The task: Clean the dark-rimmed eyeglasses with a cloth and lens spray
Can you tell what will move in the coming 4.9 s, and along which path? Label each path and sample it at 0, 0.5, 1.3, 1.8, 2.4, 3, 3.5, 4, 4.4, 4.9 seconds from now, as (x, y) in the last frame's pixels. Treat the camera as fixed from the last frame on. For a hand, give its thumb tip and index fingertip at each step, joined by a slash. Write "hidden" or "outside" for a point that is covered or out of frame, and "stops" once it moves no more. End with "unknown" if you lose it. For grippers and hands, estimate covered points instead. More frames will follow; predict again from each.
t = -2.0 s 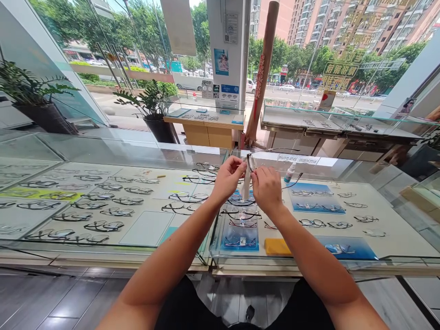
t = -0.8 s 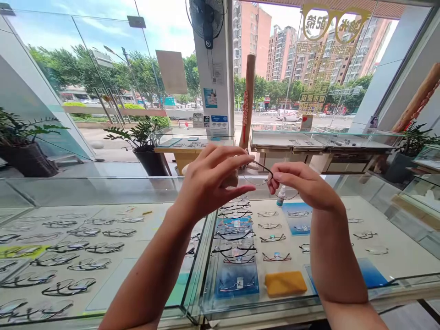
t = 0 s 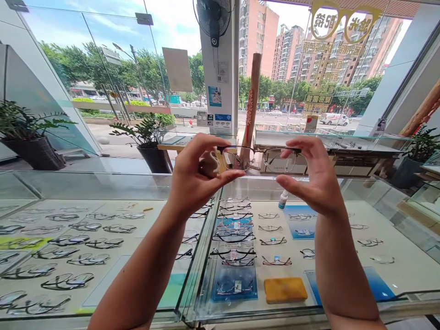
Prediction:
half-rim dark eyeglasses: (256, 156) (255, 150) (252, 144) (253, 143) (251, 145) (247, 145) (254, 144) (250, 144) stops
beige cleaning cloth: (214, 163) (210, 159) (205, 162) (207, 161) (207, 160) (205, 162) (205, 159) (203, 160) (203, 163) (208, 162)
left hand: (250, 178)/(230, 149) (246, 168)/(226, 140) (241, 158)/(221, 141) (241, 158)/(222, 141) (242, 158)/(220, 143) (239, 160)/(217, 142) (242, 157)/(222, 142) (240, 157)/(217, 143) (240, 159)/(215, 135) (241, 156)/(214, 130)
right hand: (276, 176)/(284, 147) (272, 168)/(286, 142) (272, 158)/(283, 134) (270, 159)/(281, 131) (270, 159)/(278, 133) (266, 160)/(274, 140) (272, 160)/(284, 131) (271, 159)/(279, 135) (270, 160)/(278, 134) (267, 160)/(284, 128)

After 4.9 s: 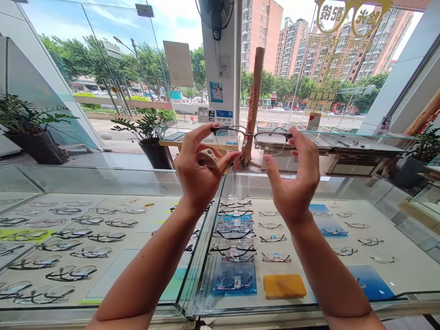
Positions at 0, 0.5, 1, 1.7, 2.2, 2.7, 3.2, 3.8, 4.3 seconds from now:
half-rim dark eyeglasses: (251, 138) (251, 138) (247, 137) (248, 138) (249, 138) (250, 140) (251, 143) (256, 147) (256, 148)
left hand: (242, 153)/(215, 125) (243, 154)/(213, 122) (236, 152)/(210, 122) (238, 156)/(209, 122) (238, 155)/(209, 121) (242, 157)/(212, 124) (245, 162)/(214, 126) (246, 161)/(223, 129) (245, 159)/(224, 132)
right hand: (269, 158)/(287, 124) (268, 160)/(283, 127) (302, 146)/(290, 151) (287, 158)/(304, 186) (303, 143)/(293, 159) (293, 144)/(283, 139) (293, 143)/(283, 143) (297, 143)/(287, 145) (295, 143)/(287, 142)

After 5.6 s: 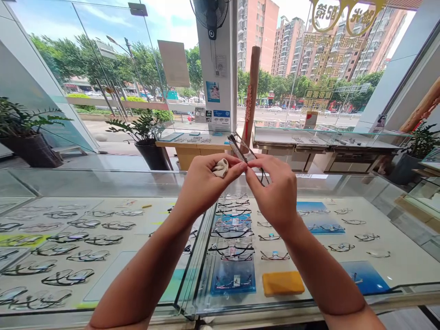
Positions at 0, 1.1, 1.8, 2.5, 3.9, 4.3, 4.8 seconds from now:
half-rim dark eyeglasses: (246, 158) (240, 205) (236, 201) stops
full-rim black eyeglasses: hidden (194, 213) (194, 213) (201, 203) (232, 188) (237, 197) (237, 196)
beige cleaning cloth: (221, 168) (188, 207) (187, 210) (191, 203) (213, 207) (221, 212) (223, 201)
left hand: (252, 164)/(244, 172) (181, 216)/(182, 214) (180, 218)/(184, 219) (187, 210)/(189, 209) (236, 188)/(230, 190) (242, 198)/(234, 199) (239, 194)/(232, 199)
right hand: (248, 167)/(243, 168) (251, 194)/(252, 202) (241, 202)/(257, 211) (241, 199)/(257, 209) (239, 196)/(239, 198) (239, 197)/(241, 201) (242, 197)/(246, 202)

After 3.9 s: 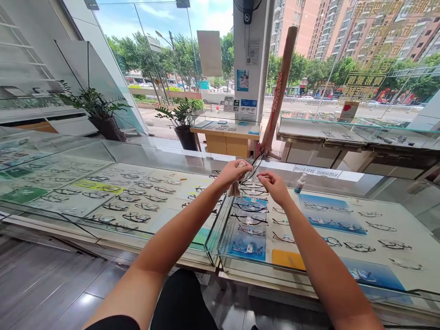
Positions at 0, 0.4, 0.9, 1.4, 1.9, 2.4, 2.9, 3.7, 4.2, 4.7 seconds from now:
full-rim black eyeglasses: (253, 169) (256, 176) (257, 176) (258, 176) (253, 171) (256, 167) (263, 166) (335, 154) (335, 153) (279, 167)
beige cleaning cloth: (235, 183) (241, 188) (244, 179) (245, 179) (242, 179) (244, 181) (246, 188) (285, 214) stops
small lens spray bottle: (300, 183) (300, 183) (300, 183) (300, 183) (300, 183) (300, 183) (300, 183) (299, 179) (291, 165) (240, 176)
left hand: (256, 168)/(251, 170) (261, 177)/(253, 179) (258, 174)/(251, 178) (261, 176)/(254, 181) (256, 171)/(250, 176) (257, 173)/(252, 175) (256, 172)/(256, 171) (304, 187)/(291, 168) (297, 170)/(295, 169) (237, 159)/(243, 180)
right hand: (258, 176)/(258, 179) (258, 177)/(260, 181) (261, 176)/(264, 182) (266, 174)/(282, 163) (274, 183)/(272, 168) (251, 185)/(251, 173) (257, 178)/(258, 171) (331, 156)/(323, 154) (329, 156)/(321, 153) (274, 166)/(270, 169)

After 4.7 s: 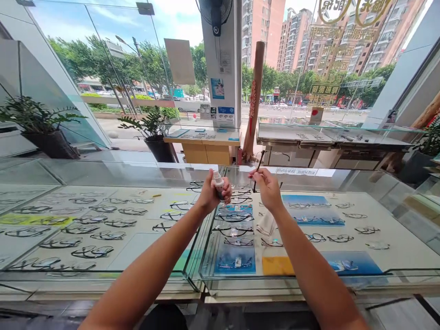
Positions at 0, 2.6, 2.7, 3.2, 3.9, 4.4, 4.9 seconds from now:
full-rim black eyeglasses: (258, 171) (274, 169) (275, 169) (284, 168) (279, 168) stops
beige cleaning cloth: (267, 222) (267, 222) (267, 222) (267, 222) (268, 222) (268, 211) (267, 196)
small lens spray bottle: (219, 185) (152, 179) (152, 179) (159, 185) stops
left hand: (215, 167)/(223, 189) (171, 184)/(158, 176) (169, 187)/(154, 178) (233, 177)/(233, 171) (274, 211)/(270, 209) (269, 191)/(266, 198) (265, 182)/(259, 185)
right hand: (254, 171)/(251, 174) (273, 164)/(271, 167) (274, 164)/(272, 167) (284, 159)/(282, 163) stops

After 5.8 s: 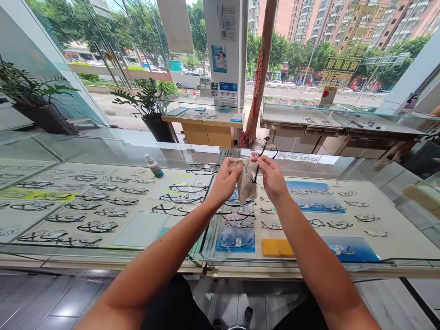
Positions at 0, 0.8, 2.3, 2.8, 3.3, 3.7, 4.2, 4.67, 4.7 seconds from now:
full-rim black eyeglasses: (261, 159) (260, 159) (258, 159) (258, 159) (252, 152) (245, 150) (241, 147) (246, 149) (246, 149)
beige cleaning cloth: (246, 181) (249, 184) (250, 181) (250, 180) (243, 177) (237, 173) (235, 169) (239, 170) (239, 170)
left hand: (247, 164)/(239, 166) (249, 165)/(240, 168) (253, 171)/(258, 176) (256, 173)/(259, 173) (251, 167)/(253, 168) (246, 162)/(246, 164) (241, 158)/(242, 159) (246, 162)/(245, 161) (246, 162)/(245, 161)
right hand: (256, 158)/(252, 161) (257, 157)/(253, 161) (257, 158)/(254, 164) (258, 157)/(255, 163) (254, 158)/(251, 159) (250, 163)/(252, 177) (257, 160)/(253, 164) (269, 153)/(266, 178) (270, 152)/(267, 179)

